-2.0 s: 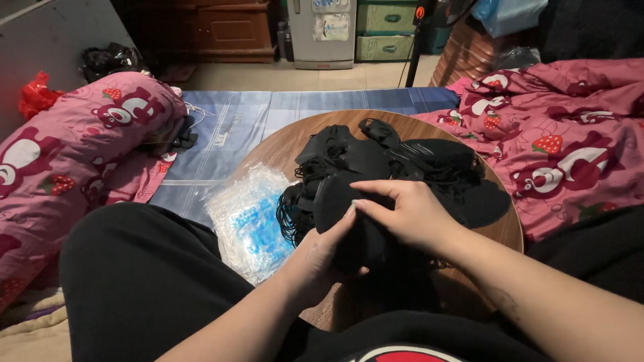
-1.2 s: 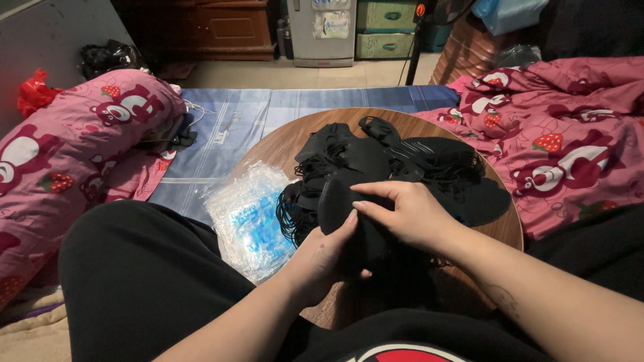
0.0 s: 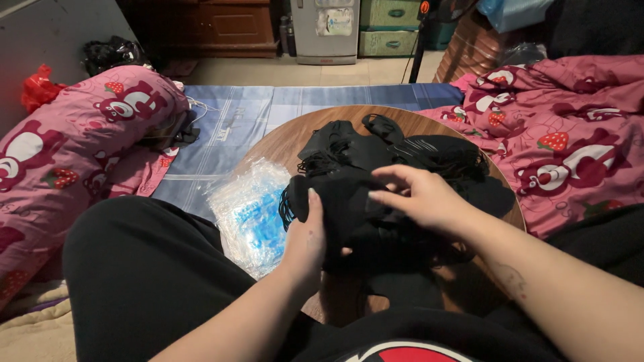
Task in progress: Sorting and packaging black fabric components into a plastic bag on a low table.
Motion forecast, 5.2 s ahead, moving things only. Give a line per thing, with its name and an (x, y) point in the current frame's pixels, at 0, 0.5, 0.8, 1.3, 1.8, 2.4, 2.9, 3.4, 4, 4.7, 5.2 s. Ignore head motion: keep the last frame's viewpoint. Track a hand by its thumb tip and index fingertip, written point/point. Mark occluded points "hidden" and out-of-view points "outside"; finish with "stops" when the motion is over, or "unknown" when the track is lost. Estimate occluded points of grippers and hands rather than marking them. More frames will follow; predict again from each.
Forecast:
stack of black face masks: (337, 223) (345, 218) (345, 217) (347, 218) (347, 220) (354, 220) (358, 221) (361, 221) (361, 220) (364, 222) (368, 224)
single black face mask: (405, 199) (400, 202) (400, 200) (401, 200) (393, 170) (359, 212) hidden hidden hidden hidden hidden
left hand: (311, 181)/(324, 212) (324, 195)/(357, 216) (327, 197)/(357, 223) (329, 199)/(355, 226) (326, 196)/(359, 223) (338, 192)/(374, 220) (359, 208)/(374, 219) (358, 211)/(372, 224) (357, 211)/(372, 229) stops
right hand: (375, 200)/(376, 176) (402, 211)/(420, 179) (405, 214)/(426, 174) (404, 218)/(419, 186) (413, 156)/(414, 160) (370, 200)/(365, 189) (371, 200)/(362, 189) (371, 197)/(365, 178) (377, 190)/(393, 198) (382, 190)/(392, 190) (381, 188)/(398, 195)

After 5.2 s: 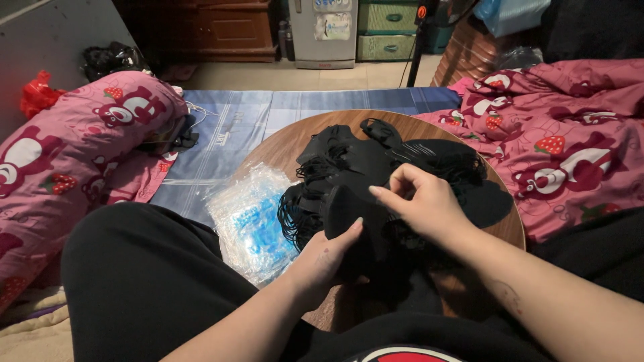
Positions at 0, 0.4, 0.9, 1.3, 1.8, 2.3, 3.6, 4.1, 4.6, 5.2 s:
stack of black face masks: (366, 229) (367, 229) (367, 230) (368, 231) (369, 233) (370, 236) (371, 253) (374, 248) stops
left hand: (357, 221)/(372, 236) (359, 222)/(373, 239) (359, 223)/(371, 239) (360, 223)/(371, 240) (360, 224)/(369, 241) (361, 228)/(365, 244) (354, 245)/(359, 256) (364, 234)/(371, 254) stops
right hand: (379, 194)/(396, 201) (383, 197)/(397, 204) (380, 195)/(395, 202) (376, 196)/(388, 199) (379, 197)/(391, 204) (365, 197)/(368, 190) (348, 234)/(345, 180) (360, 224)/(358, 222) (370, 224)/(366, 236) (371, 228)/(364, 235)

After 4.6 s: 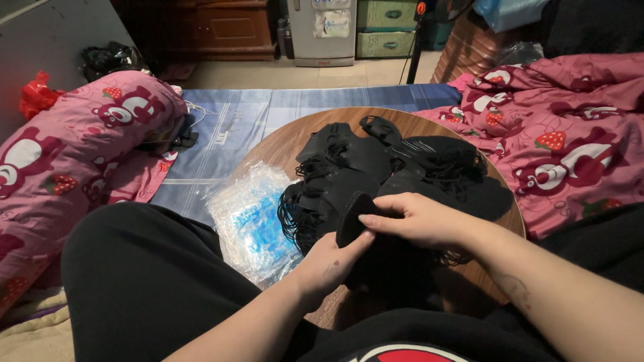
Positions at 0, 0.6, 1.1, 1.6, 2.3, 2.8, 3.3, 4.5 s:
stack of black face masks: (376, 244) (378, 245) (377, 246) (378, 245) (380, 244) (382, 239) (384, 206) (385, 207)
left hand: (367, 231)/(372, 253) (368, 233)/(373, 253) (368, 232)/(370, 253) (368, 232)/(371, 256) (370, 230)/(372, 254) (372, 234)/(373, 255) (299, 187)/(294, 215) (237, 202)/(231, 205)
right hand: (370, 221)/(366, 232) (371, 224)/(364, 232) (370, 223)/(365, 234) (371, 223)/(363, 234) (371, 222)/(364, 233) (373, 215)/(368, 225) (385, 180)/(387, 195) (381, 183)/(383, 196)

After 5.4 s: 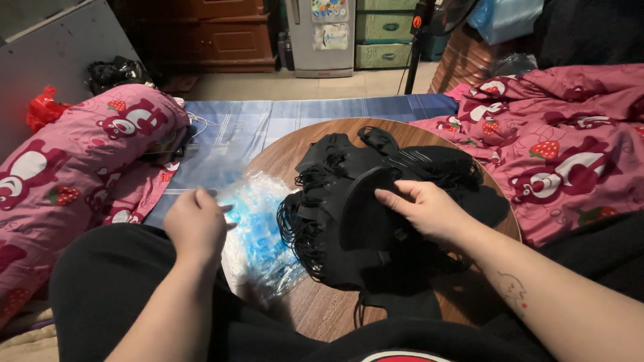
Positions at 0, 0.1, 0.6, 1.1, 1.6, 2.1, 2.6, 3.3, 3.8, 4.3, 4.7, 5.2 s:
stack of black face masks: (380, 217) (377, 217) (366, 211) (381, 223) (361, 250) (362, 250) (367, 262) (378, 252) (385, 259) (385, 249) (372, 239) (358, 240)
clear plastic bag: (236, 196) (218, 188) (320, 209) (304, 197) (339, 209) (330, 209) (328, 211) (335, 191) (337, 203) (357, 218) (382, 237) (375, 244)
left hand: (204, 193)/(218, 199) (203, 189)/(216, 199) (314, 201)/(312, 210) (267, 187)/(293, 192) (332, 220)/(342, 219) (322, 211)/(338, 222) (333, 226)/(344, 224) (372, 256)/(388, 219) (375, 246)/(387, 216) (414, 276)/(430, 249) (323, 218)/(311, 208) (347, 219)/(347, 236)
right hand: (378, 194)/(385, 210) (373, 187)/(380, 206) (377, 173)/(365, 193) (384, 195)/(385, 208) (368, 234)/(352, 225) (368, 232)/(352, 221) (364, 247)/(354, 247) (380, 198)/(374, 212) (375, 213)/(354, 207) (389, 221)/(378, 215) (356, 233)/(369, 225) (359, 249)/(355, 242)

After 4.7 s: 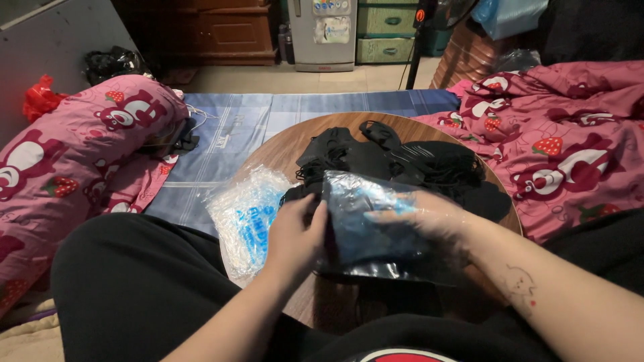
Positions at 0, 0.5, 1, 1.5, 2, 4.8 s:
stack of black face masks: (374, 231) (361, 231) (320, 185) (375, 207) (330, 203) hidden
clear plastic bag: (387, 226) (381, 233) (322, 180) (375, 202) (332, 203) hidden
left hand: (325, 209)/(313, 199) (350, 210)/(349, 228) (287, 192)/(296, 199) (339, 196)/(347, 211) (310, 177)/(302, 197) (357, 255)/(356, 265)
right hand: (359, 225)/(372, 216) (362, 240)/(357, 233) (385, 165)/(366, 196) (395, 175)/(393, 174) (366, 211)/(368, 214) unknown

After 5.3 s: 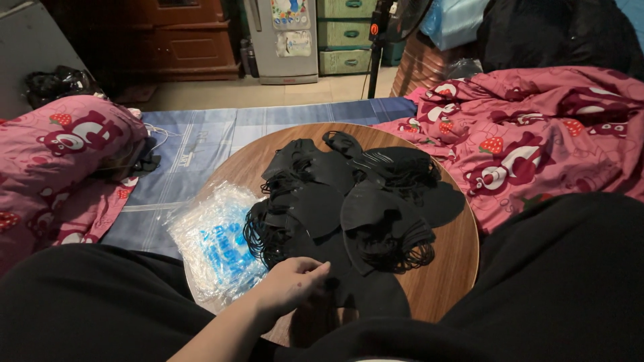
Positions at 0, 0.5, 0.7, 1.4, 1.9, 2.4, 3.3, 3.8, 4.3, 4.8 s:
loose bunch of black face masks: (294, 219) (294, 219) (294, 219) (268, 228) (267, 228) (298, 232) (291, 223) stops
single black face mask: hidden hidden hidden hidden hidden hidden (300, 241) (297, 244) (301, 248) (307, 229)
left hand: (325, 267)/(326, 275) (322, 267)/(324, 276) (319, 268)/(322, 277) (320, 295)/(316, 303) (326, 299)/(320, 317) (326, 297)/(318, 311) (334, 299)/(327, 315) (332, 297)/(327, 318) (333, 294)/(328, 314) (274, 219)/(309, 231)

